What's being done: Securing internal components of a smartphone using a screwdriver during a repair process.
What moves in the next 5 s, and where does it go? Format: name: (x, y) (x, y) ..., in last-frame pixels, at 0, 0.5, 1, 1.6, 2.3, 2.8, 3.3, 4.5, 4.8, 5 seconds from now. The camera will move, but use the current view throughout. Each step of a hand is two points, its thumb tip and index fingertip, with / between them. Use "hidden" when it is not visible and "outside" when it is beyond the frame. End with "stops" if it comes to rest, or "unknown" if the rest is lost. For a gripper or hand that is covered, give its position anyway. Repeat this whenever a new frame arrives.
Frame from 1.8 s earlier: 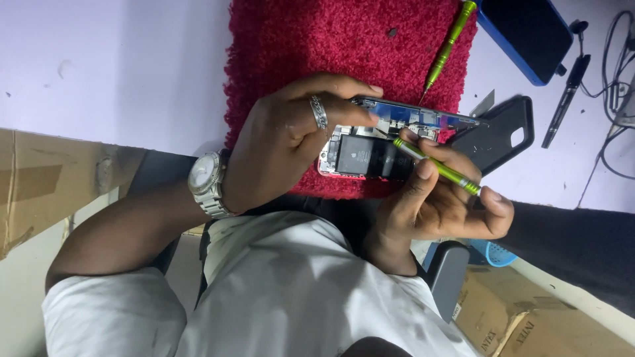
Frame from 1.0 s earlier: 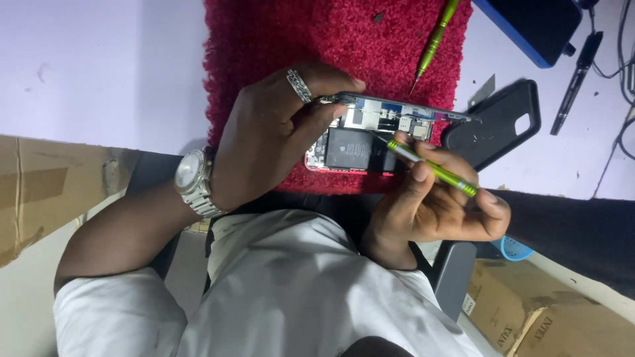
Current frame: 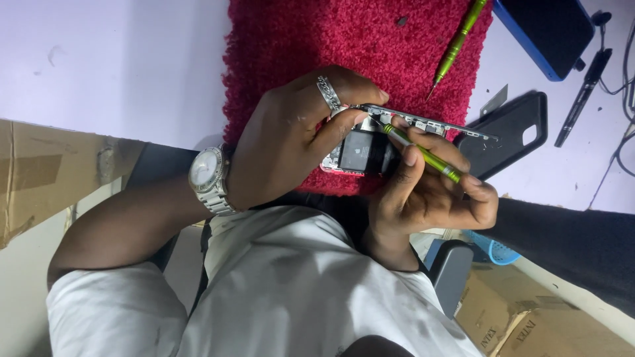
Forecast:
green precision screwdriver: (419, 151) (416, 150) (416, 153) (408, 154) (440, 167) (440, 175) (438, 173) (446, 158) (429, 147) (426, 144)
left hand: (364, 112)/(379, 96) (362, 112)/(379, 96) (362, 114)/(377, 98) (362, 114)/(376, 99) (343, 112)/(383, 107) (372, 134)/(375, 122) (370, 128)/(373, 123) (337, 105)/(374, 115) (333, 107)/(369, 120) (334, 108)/(370, 119)
right hand: (419, 151)/(463, 181) (416, 151)/(461, 181) (417, 155)/(458, 184) (411, 159)/(451, 187) (443, 175)/(495, 196) (442, 179)/(492, 208) (441, 177)/(492, 205) (451, 154)/(501, 194) (433, 142)/(480, 175) (433, 137)/(477, 169)

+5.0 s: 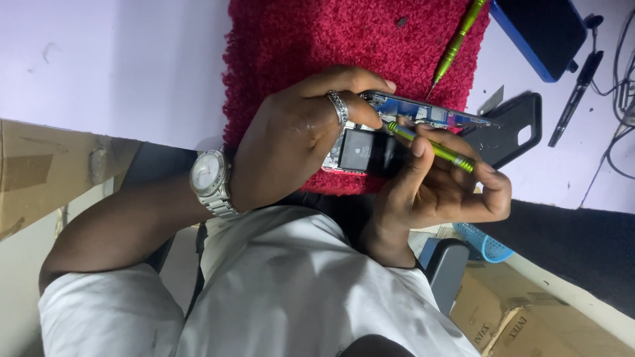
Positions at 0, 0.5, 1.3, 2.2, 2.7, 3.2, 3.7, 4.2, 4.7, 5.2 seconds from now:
green precision screwdriver: (427, 145) (425, 142) (421, 133) (396, 133) (405, 127) (442, 134) (486, 143) (437, 135) (420, 127) (420, 127)
opened red smartphone with raised screen: (388, 136) (386, 136) (396, 139) (395, 145) (397, 146) (396, 146) (399, 142) stops
left hand: (336, 109)/(371, 120) (334, 114)/(378, 121) (343, 105)/(368, 125) (353, 103)/(371, 122) (348, 104)/(373, 123) (353, 106)/(371, 120) (346, 104)/(371, 118) (354, 104)/(374, 118) stops
right hand: (433, 138)/(477, 169) (433, 135)/(474, 168) (436, 133)/(435, 128) (399, 123)/(412, 127) (423, 144)/(412, 112) (399, 122)/(419, 110) (489, 134)/(520, 127) (450, 140)/(450, 139) (432, 127)/(433, 130) (432, 129)/(433, 129)

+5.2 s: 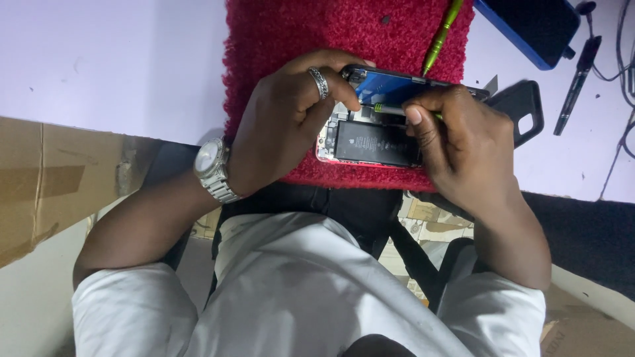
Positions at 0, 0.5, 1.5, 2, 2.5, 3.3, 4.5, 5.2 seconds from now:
green precision screwdriver: (403, 111) (403, 112) (519, 146) (625, 168) (557, 145) (553, 141) (439, 114) (437, 117)
opened red smartphone with raised screen: (379, 121) (380, 122) (383, 126) (393, 126) (387, 125) (390, 124) (389, 135) (387, 134)
left hand: (334, 89)/(356, 107) (335, 88)/(356, 106) (343, 100)/(359, 102) (346, 99)/(355, 100) (341, 100)/(346, 100) (348, 103)/(351, 97) (365, 134)/(364, 115) (362, 129)/(361, 117)
right hand: (413, 112)/(416, 113) (412, 111)/(415, 116) (499, 153)/(562, 136) outside (558, 137)/(610, 144) (558, 133)/(603, 138) (439, 106)/(499, 108) (432, 108)/(498, 112)

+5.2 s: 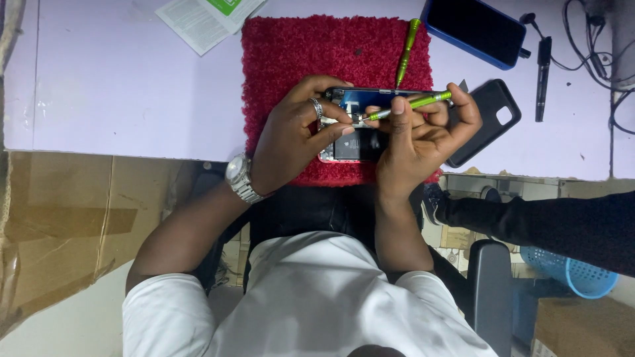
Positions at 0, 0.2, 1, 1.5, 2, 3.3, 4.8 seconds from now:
green precision screwdriver: (407, 107) (407, 107) (396, 123) (397, 122) (404, 123) hidden hidden
left hand: (351, 126)/(349, 119) (351, 127)/(348, 118) (330, 107)/(349, 105) (325, 108)/(348, 105) (328, 107)/(347, 105) (330, 109)/(352, 104) (332, 111)/(352, 106)
right hand: (401, 100)/(452, 93) (402, 101)/(452, 94) (387, 121)/(431, 119) (390, 120)/(434, 120) (398, 122)/(440, 119) (370, 105)/(390, 112) (386, 123)/(384, 108)

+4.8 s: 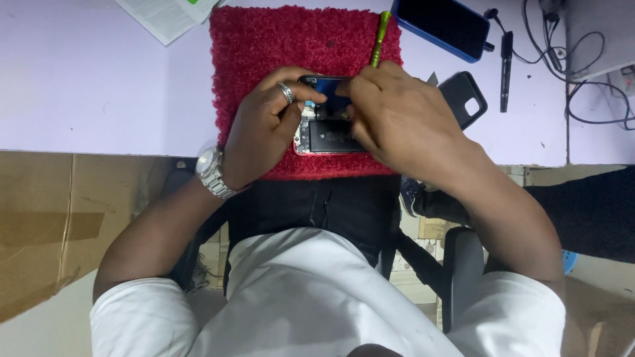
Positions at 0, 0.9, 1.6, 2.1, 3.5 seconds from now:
black phone case: (456, 103) (456, 103) (456, 103) (456, 103) (475, 102)
left hand: (301, 102)/(322, 96) (305, 104)/(322, 96) (310, 102)/(314, 64) (303, 93)/(315, 72) (295, 98)/(298, 84)
right hand: (355, 113)/(353, 98) (526, 82)/(529, 64) (529, 89)/(529, 78) (524, 84)/(522, 79) (518, 81)/(521, 80)

